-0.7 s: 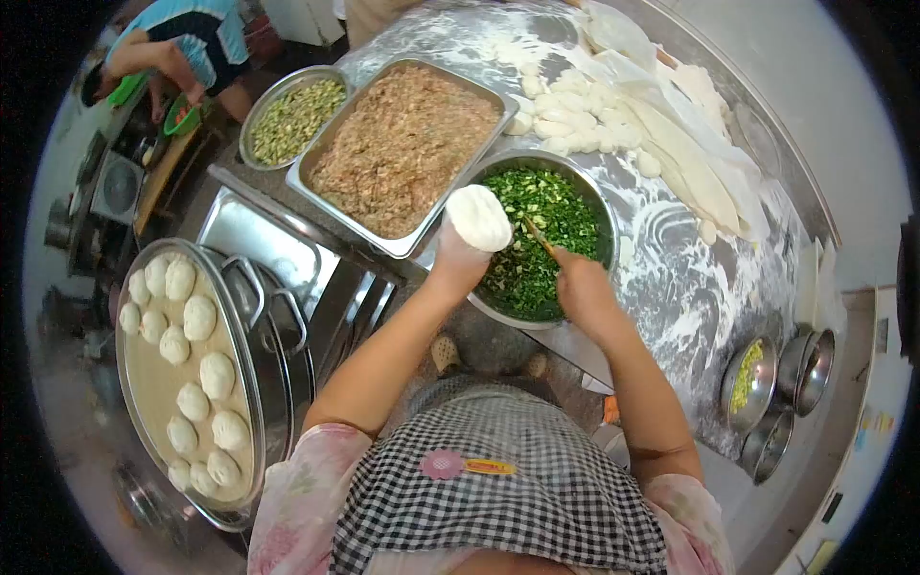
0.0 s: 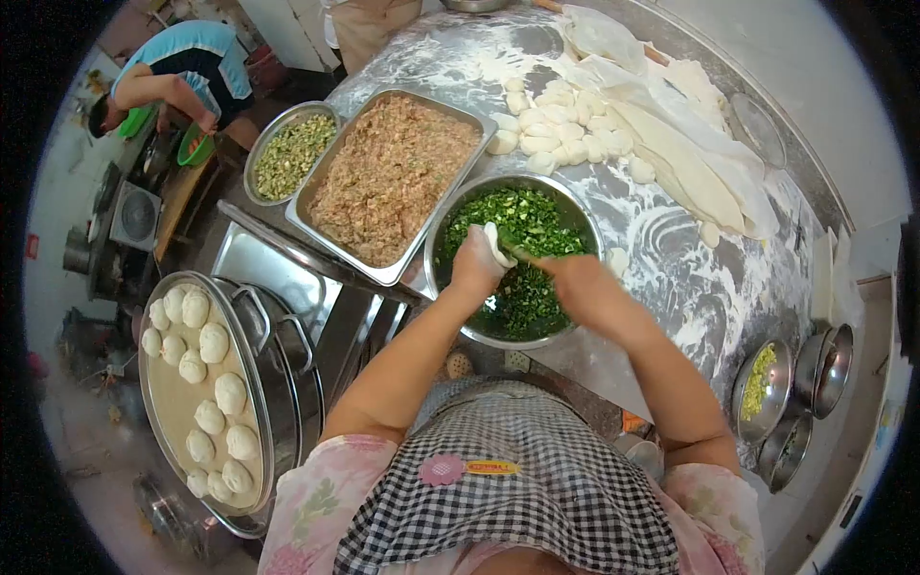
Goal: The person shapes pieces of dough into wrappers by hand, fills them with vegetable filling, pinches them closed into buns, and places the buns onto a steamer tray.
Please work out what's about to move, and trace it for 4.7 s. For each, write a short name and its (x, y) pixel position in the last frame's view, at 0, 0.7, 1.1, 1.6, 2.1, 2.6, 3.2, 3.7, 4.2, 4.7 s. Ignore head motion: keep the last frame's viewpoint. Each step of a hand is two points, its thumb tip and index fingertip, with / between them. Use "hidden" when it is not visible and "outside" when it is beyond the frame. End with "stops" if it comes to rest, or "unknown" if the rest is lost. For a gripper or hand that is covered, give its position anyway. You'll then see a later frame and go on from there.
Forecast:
white dough wrapper / vegetable bun: (496, 246) (503, 254) (500, 249) (484, 234) (492, 245) (491, 261) (452, 233) (426, 271) (386, 336) (378, 391)
wooden filling spatula: (529, 259) (526, 276) (540, 270) (526, 250) (561, 225) (524, 234) (544, 245) (565, 264) stops
left hand: (511, 259)/(485, 234) (511, 272)/(490, 237) (510, 266)/(488, 236) (505, 250)/(486, 218) (515, 260)/(500, 215) (519, 308)/(517, 237) (477, 250)/(469, 222) (447, 282)/(439, 247) (418, 356)/(390, 269) (373, 360)/(387, 363)
right hand: (561, 273)/(542, 256) (553, 295)/(533, 269) (563, 281)/(549, 269) (581, 283)/(556, 249) (551, 284)/(550, 255) (563, 285)/(543, 252) (571, 271)/(560, 248) (463, 279)/(458, 257) (412, 325)/(395, 313) (429, 311)/(410, 309)

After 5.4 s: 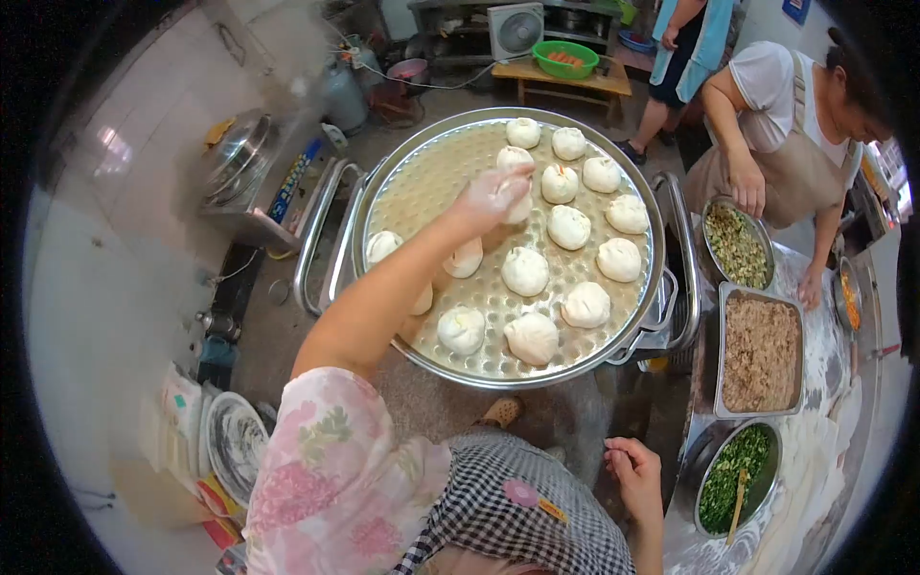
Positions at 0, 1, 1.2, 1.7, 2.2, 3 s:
wooden filling spatula: (739, 503) (739, 503) (737, 488) (727, 518) (722, 526) (714, 550)
left hand: (524, 187)/(529, 173) (500, 213)/(503, 203) (564, 295)/(570, 285) (719, 466)/(714, 427) (711, 456)/(709, 430) (452, 256)/(446, 252)
right hand: (616, 455)/(610, 449) (717, 494)/(717, 490) (739, 510)/(738, 509) (728, 555)/(735, 536) (721, 564)/(728, 554) outside

